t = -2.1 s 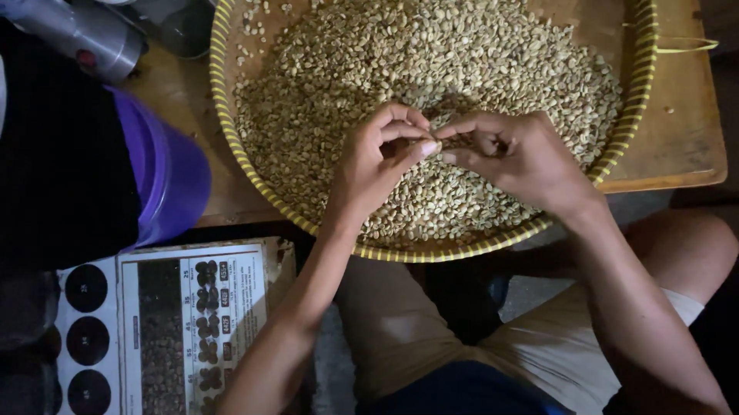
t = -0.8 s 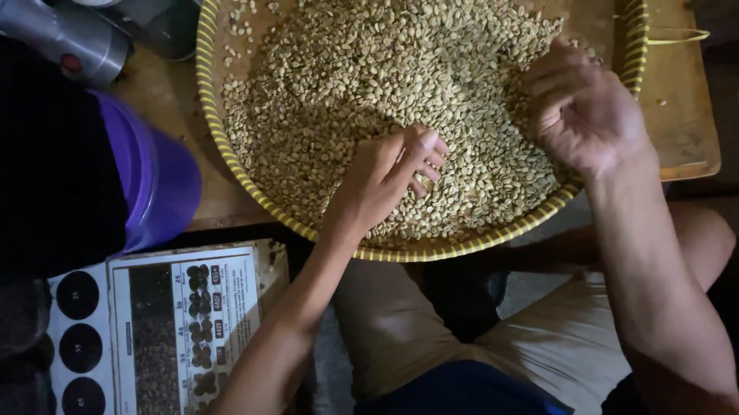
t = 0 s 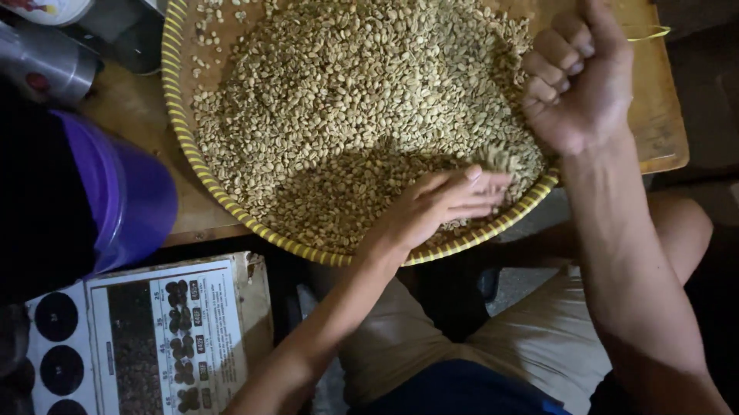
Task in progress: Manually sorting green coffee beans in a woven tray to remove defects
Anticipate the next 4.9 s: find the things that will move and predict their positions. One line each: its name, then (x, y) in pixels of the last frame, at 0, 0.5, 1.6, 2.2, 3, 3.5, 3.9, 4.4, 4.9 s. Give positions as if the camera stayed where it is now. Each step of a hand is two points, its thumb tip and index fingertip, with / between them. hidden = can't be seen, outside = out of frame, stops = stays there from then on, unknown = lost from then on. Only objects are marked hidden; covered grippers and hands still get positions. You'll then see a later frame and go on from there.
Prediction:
small handful of green coffee beans: hidden hidden hidden hidden (446, 143) (450, 157) (447, 168) (450, 175) (441, 181)
left hand: (477, 173)/(509, 177) (361, 119)/(380, 95) (371, 141)/(378, 119) (392, 165)/(393, 148) (399, 146)/(394, 129) (388, 135)/(395, 117) (420, 159)/(417, 138) (455, 178)/(422, 148) (392, 133)/(392, 122)
right hand: (586, 2)/(592, 59) (479, 89)/(489, 108) (404, 130)/(398, 121) (451, 90)/(448, 99) (426, 111)/(433, 147) (423, 123)/(410, 163) (424, 102)/(386, 161) (420, 112)/(386, 162) (416, 114)/(394, 201)

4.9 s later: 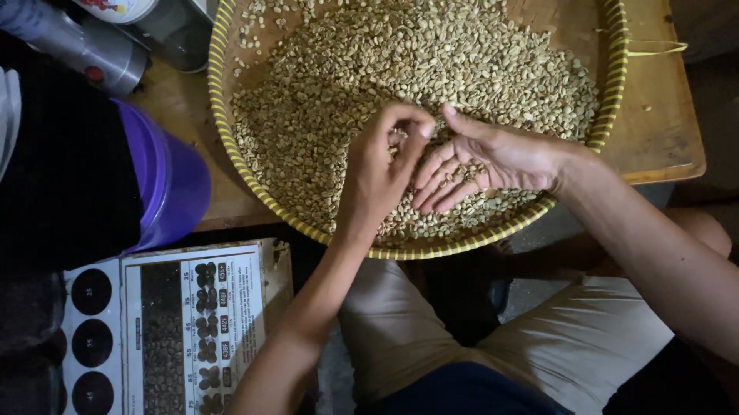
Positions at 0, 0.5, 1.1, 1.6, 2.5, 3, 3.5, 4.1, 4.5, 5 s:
small handful of green coffee beans: (464, 173) (470, 148) hidden hidden hidden hidden hidden hidden hidden hidden
left hand: (420, 126)/(420, 117) (404, 116)/(386, 99) (449, 152)/(455, 179) (362, 102)/(371, 100) (414, 135)/(409, 125) (417, 127)/(414, 113) (405, 118)/(420, 111) (421, 141)/(432, 118) (435, 143)/(441, 127) (443, 139)/(444, 120)
right hand: (444, 108)/(418, 192) (454, 139)/(422, 149) outside/(588, 45) (501, 59)/(524, 94) (470, 94)/(456, 105) (449, 122)/(439, 132) (527, 56)/(522, 85) (467, 110)/(458, 137) (494, 91)/(471, 104) (497, 90)/(472, 98)

